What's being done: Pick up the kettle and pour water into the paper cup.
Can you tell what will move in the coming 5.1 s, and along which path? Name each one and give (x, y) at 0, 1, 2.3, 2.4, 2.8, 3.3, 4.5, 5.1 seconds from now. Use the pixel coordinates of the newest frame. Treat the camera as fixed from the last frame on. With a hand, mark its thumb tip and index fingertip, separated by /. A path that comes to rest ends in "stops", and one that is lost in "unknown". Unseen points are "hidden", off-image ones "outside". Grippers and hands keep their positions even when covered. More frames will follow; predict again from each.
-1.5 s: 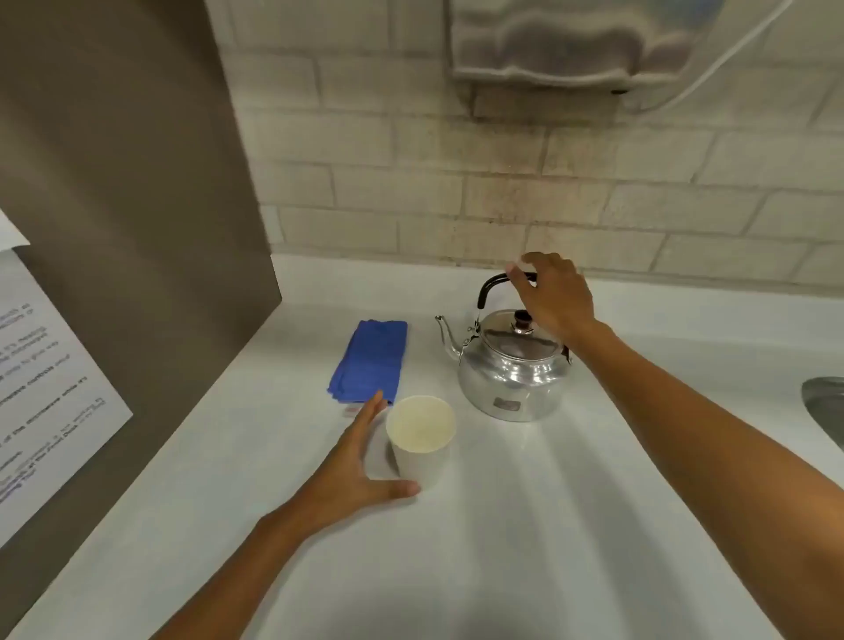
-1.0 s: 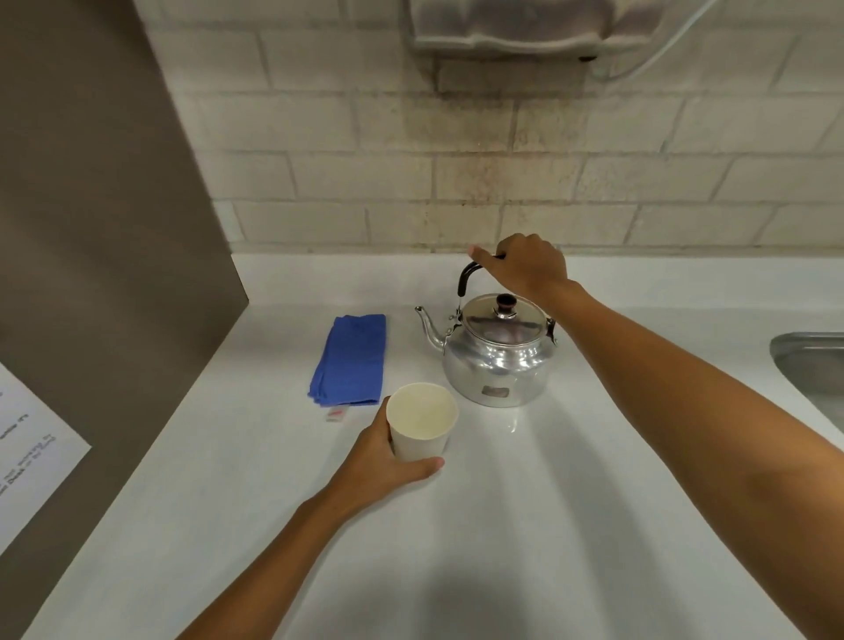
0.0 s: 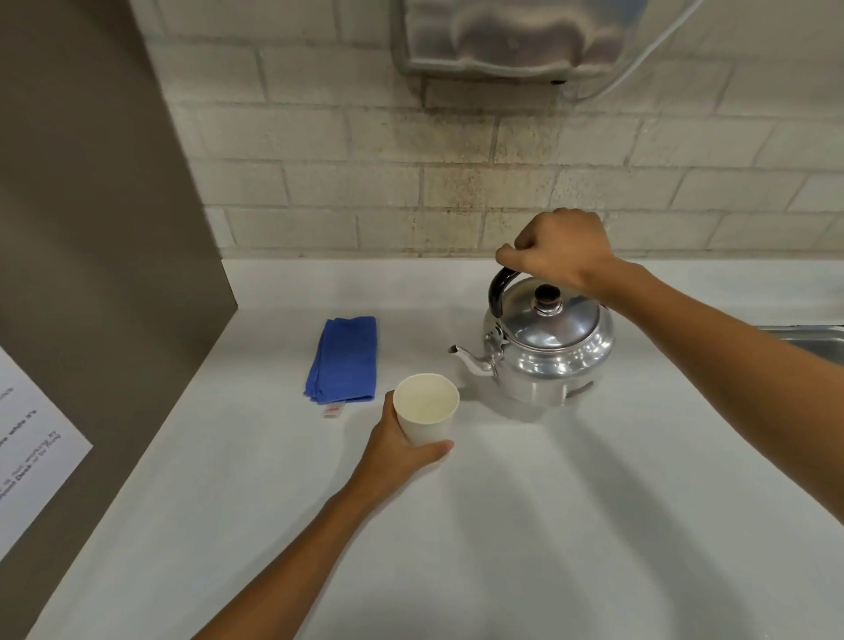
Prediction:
silver metal kettle with black handle: (545, 346) (547, 341) (559, 333) (559, 333) (554, 332) (559, 330) (560, 328) (554, 352)
right hand: (505, 247)/(549, 259) (468, 268)/(514, 273) (461, 258)/(510, 256) (459, 258)/(507, 256) (453, 258)/(501, 253) (457, 254)/(501, 252) (454, 251)/(500, 248) (497, 250)/(544, 263)

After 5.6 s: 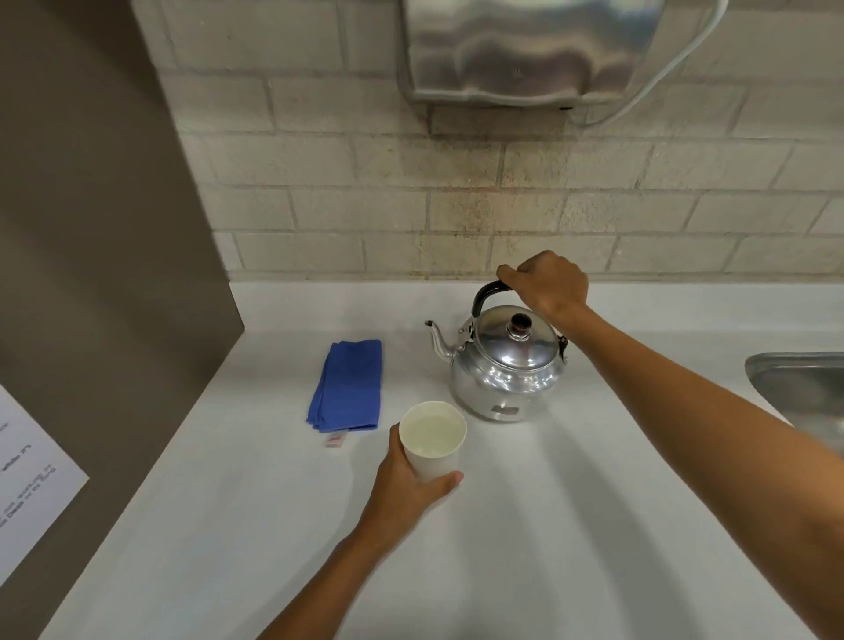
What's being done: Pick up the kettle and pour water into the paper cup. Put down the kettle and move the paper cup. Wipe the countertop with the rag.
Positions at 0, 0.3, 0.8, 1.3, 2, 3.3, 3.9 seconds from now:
silver metal kettle with black handle: (509, 364) (493, 360) (484, 366) stops
blue folded rag: (348, 387) (348, 387) (348, 387) (348, 387) (352, 385) (349, 436) (328, 459)
left hand: (466, 475)/(427, 422) (467, 476)/(425, 422) (466, 477)/(427, 424) (470, 478)/(428, 422) (366, 381)/(357, 352) (362, 429)/(373, 394) (349, 447)/(351, 413)
right hand: (503, 269)/(533, 290) (481, 270)/(509, 287) (472, 273)/(495, 290) (491, 294)/(506, 272) (474, 464)/(496, 427) stops

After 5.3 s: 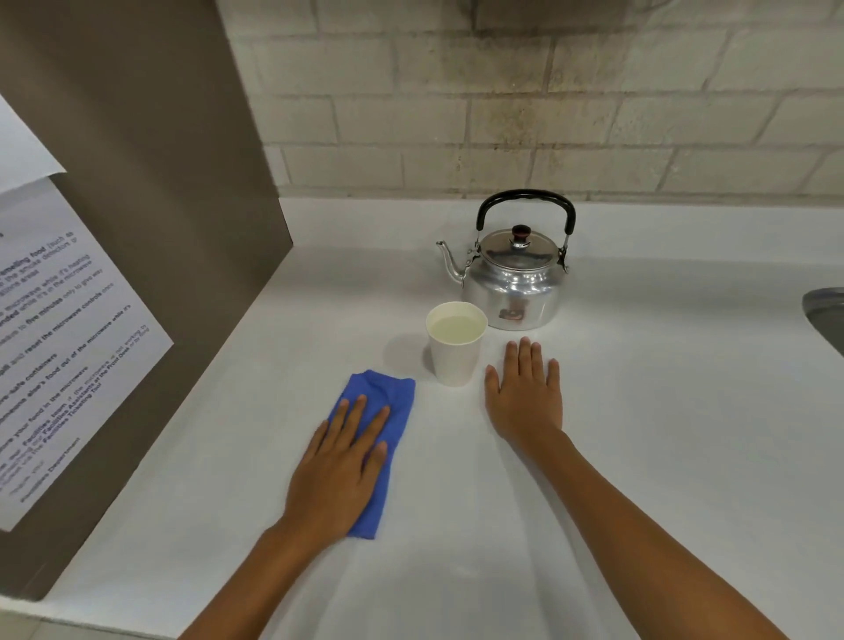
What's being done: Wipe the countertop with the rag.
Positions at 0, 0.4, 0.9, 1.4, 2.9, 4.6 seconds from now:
blue folded rag: (364, 450) (415, 475) (441, 481) (550, 452) (548, 388) (342, 422)
left hand: (379, 440)/(373, 396) (457, 461)/(440, 411) (367, 406)/(359, 369) (368, 411)/(361, 372) (364, 418)/(359, 375) (344, 398)/(343, 365)
right hand: (494, 368)/(518, 340) (494, 368)/(518, 341) (417, 445)/(454, 401) (530, 429)/(558, 393) (537, 382)/(525, 347) (325, 430)/(344, 367)

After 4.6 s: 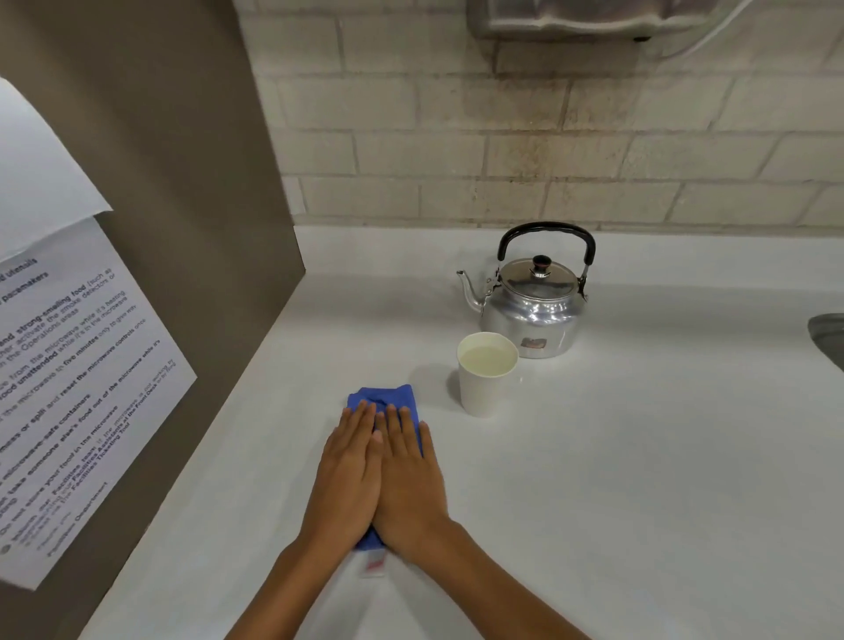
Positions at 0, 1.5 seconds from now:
blue folded rag: (380, 459) (394, 332)
left hand: (377, 433)/(373, 398) (414, 322)/(405, 301)
right hand: (356, 466)/(374, 400) (532, 428)/(557, 388)

